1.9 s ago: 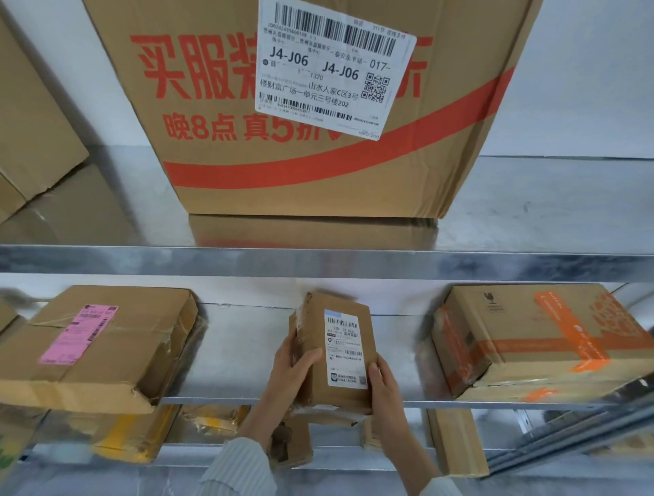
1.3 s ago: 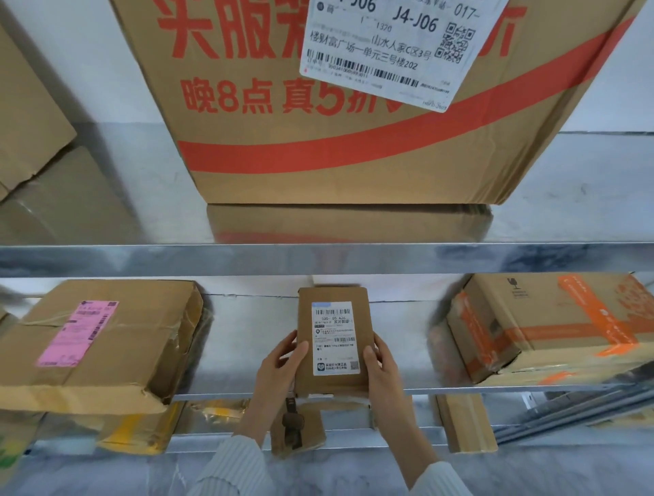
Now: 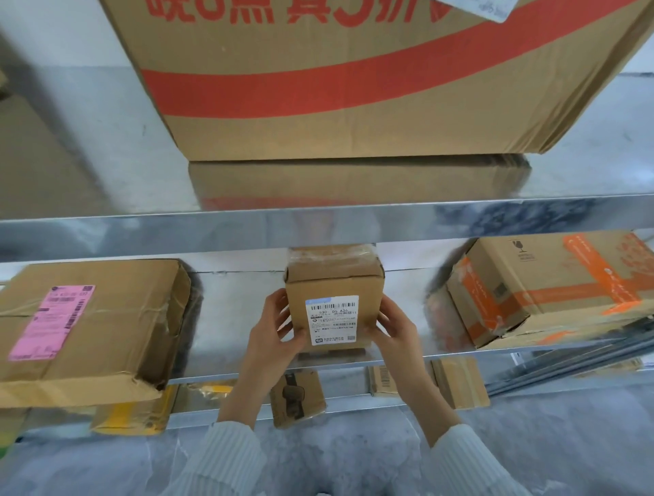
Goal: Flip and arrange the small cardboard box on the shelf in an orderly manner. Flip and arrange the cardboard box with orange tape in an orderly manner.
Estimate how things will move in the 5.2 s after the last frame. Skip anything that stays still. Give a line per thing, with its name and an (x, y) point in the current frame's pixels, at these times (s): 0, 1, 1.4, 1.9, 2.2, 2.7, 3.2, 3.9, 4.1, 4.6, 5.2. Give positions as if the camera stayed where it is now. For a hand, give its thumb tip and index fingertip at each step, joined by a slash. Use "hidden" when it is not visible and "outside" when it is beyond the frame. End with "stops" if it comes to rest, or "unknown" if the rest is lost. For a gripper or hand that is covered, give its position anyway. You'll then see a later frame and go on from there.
cardboard box with orange tape: (552, 286) (552, 286) (552, 286) (552, 286) (552, 283) (560, 284) (562, 302) (539, 296) (538, 295) (539, 296) (567, 304)
left hand: (313, 330)/(293, 292) (323, 339)/(295, 336) (402, 368)/(391, 349) (534, 275)/(495, 269) (522, 268)/(488, 271) (534, 273)/(501, 272) (530, 334)/(503, 315) (470, 277)/(478, 285) (495, 235)/(457, 240) (500, 249)/(468, 248) (502, 286)/(493, 276)
right hand: (365, 323)/(365, 293) (427, 333)/(423, 307) (525, 356)/(523, 337) outside outside outside outside outside/(643, 273) (653, 240)/(614, 260) (634, 253)/(609, 263) outside

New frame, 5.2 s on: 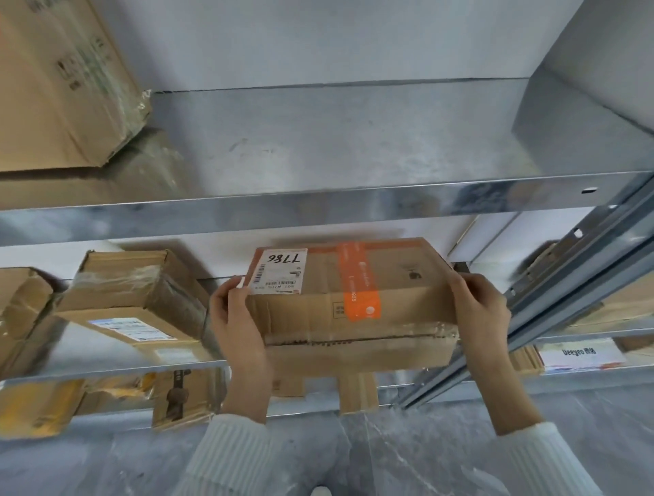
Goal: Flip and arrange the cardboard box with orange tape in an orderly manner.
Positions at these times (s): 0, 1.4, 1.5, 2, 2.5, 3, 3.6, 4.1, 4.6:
cardboard box with orange tape: (349, 305) (344, 309) (337, 317) (335, 354) (348, 305) (348, 297) (351, 280) (353, 281) (351, 289)
left hand: (242, 287)/(239, 278) (293, 330)/(272, 325) (301, 332)/(274, 323) (293, 315)/(297, 302) (343, 270)/(346, 249) (275, 306)/(258, 286) (279, 278)/(266, 262) (282, 279)/(270, 262) (207, 353)/(219, 334)
right hand: (456, 270)/(446, 273) (401, 265)/(403, 264) (396, 281)/(397, 281) (374, 335)/(375, 363) (349, 335)/(336, 361) (391, 303)/(382, 334) (447, 284)/(429, 311) (449, 284)/(426, 307) (361, 351)/(352, 358)

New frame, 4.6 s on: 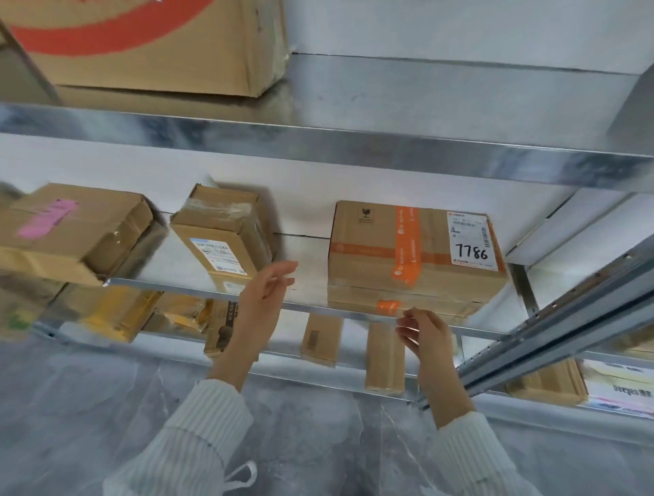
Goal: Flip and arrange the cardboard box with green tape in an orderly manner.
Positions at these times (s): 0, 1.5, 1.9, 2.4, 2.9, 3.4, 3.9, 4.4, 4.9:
cardboard box with green BEST print: (20, 302) (20, 302) (20, 302) (20, 302) (20, 302) (20, 302) (19, 290) (15, 287) (7, 290)
left hand: (284, 279)/(296, 267) outside outside outside outside outside outside outside outside
right hand: (412, 313)/(403, 316) outside outside outside outside outside outside outside outside

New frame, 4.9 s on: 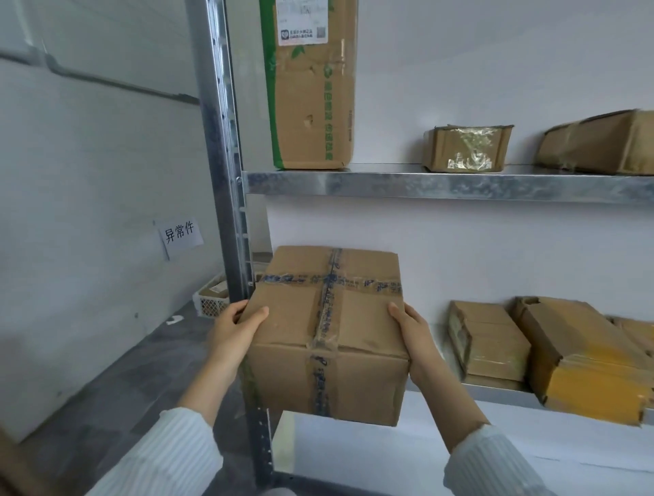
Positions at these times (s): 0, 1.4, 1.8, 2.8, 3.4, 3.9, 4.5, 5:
cardboard box with green BEST print: (327, 329) (353, 318) (367, 317) (388, 327) (346, 328) (366, 339) (360, 332) (359, 335)
left hand: (268, 304)/(256, 300) (435, 273)/(396, 229) (458, 274)/(427, 227) (326, 361)/(314, 390) (263, 309)/(262, 307) (290, 296)/(288, 292) (255, 314)/(243, 302) (288, 323)/(266, 319)
right hand: (389, 305)/(382, 300) (425, 286)/(411, 276) (423, 257)/(411, 257) (433, 268)/(423, 267) (426, 333)/(412, 336) (438, 353)/(429, 351) (406, 263)/(405, 257) (437, 292)/(440, 282)

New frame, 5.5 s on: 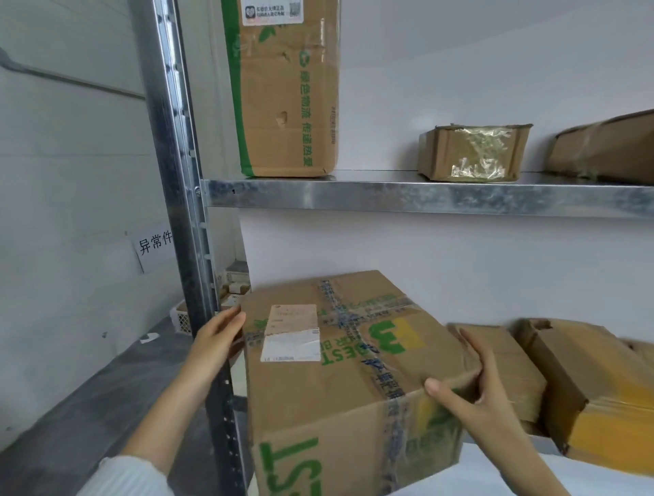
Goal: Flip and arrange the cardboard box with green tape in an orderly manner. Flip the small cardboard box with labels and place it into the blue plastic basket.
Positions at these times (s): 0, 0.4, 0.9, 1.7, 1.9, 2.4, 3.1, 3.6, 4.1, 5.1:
cardboard box with green BEST print: (353, 380) (318, 371) (307, 361) (284, 353) (277, 350) stops
small cardboard box with handwritten note and 507-N705 label: (508, 370) (508, 370) (508, 370) (508, 370) (508, 370) (487, 362) (484, 375) (461, 379) (458, 376) (529, 364)
left hand: (249, 312)/(246, 303) (241, 329)/(234, 310) (212, 338)/(233, 314) (200, 338)/(228, 313) (284, 317)/(307, 300) (483, 386)/(506, 381) (426, 374)/(426, 372) (442, 393)/(443, 393) (438, 400)/(441, 401) (544, 409)/(471, 340)
right hand: (424, 386)/(453, 326) (365, 387)/(414, 346) (335, 375)/(392, 336) (416, 356)/(419, 338) (486, 358)/(485, 341) (464, 362)/(496, 342) (486, 359)/(496, 363) (490, 365)/(488, 369) (458, 367)/(472, 361) (574, 392)/(559, 378)

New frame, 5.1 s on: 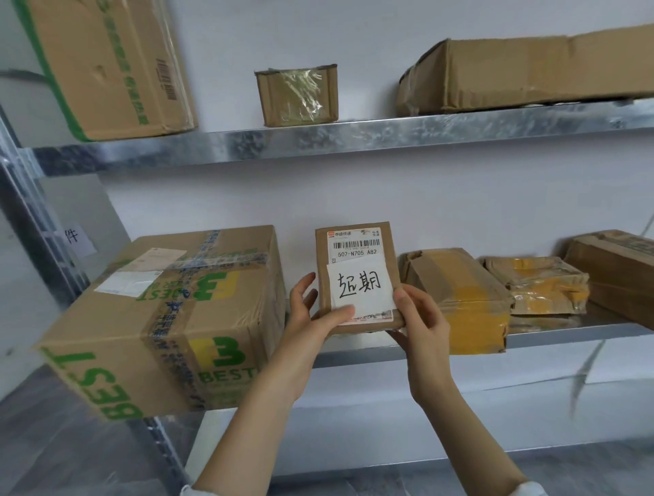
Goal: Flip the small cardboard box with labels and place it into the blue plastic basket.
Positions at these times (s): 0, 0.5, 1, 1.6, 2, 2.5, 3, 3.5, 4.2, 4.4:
small cardboard box with handwritten note and 507-N705 label: (358, 277) (345, 276) (358, 238) outside hidden hidden hidden hidden hidden hidden
left hand: (361, 309)/(322, 269) (322, 275)/(322, 266) (324, 240)/(325, 240) outside unknown
right hand: (395, 293)/(394, 287) (382, 287)/(377, 278) (400, 243)/(392, 241) outside unknown

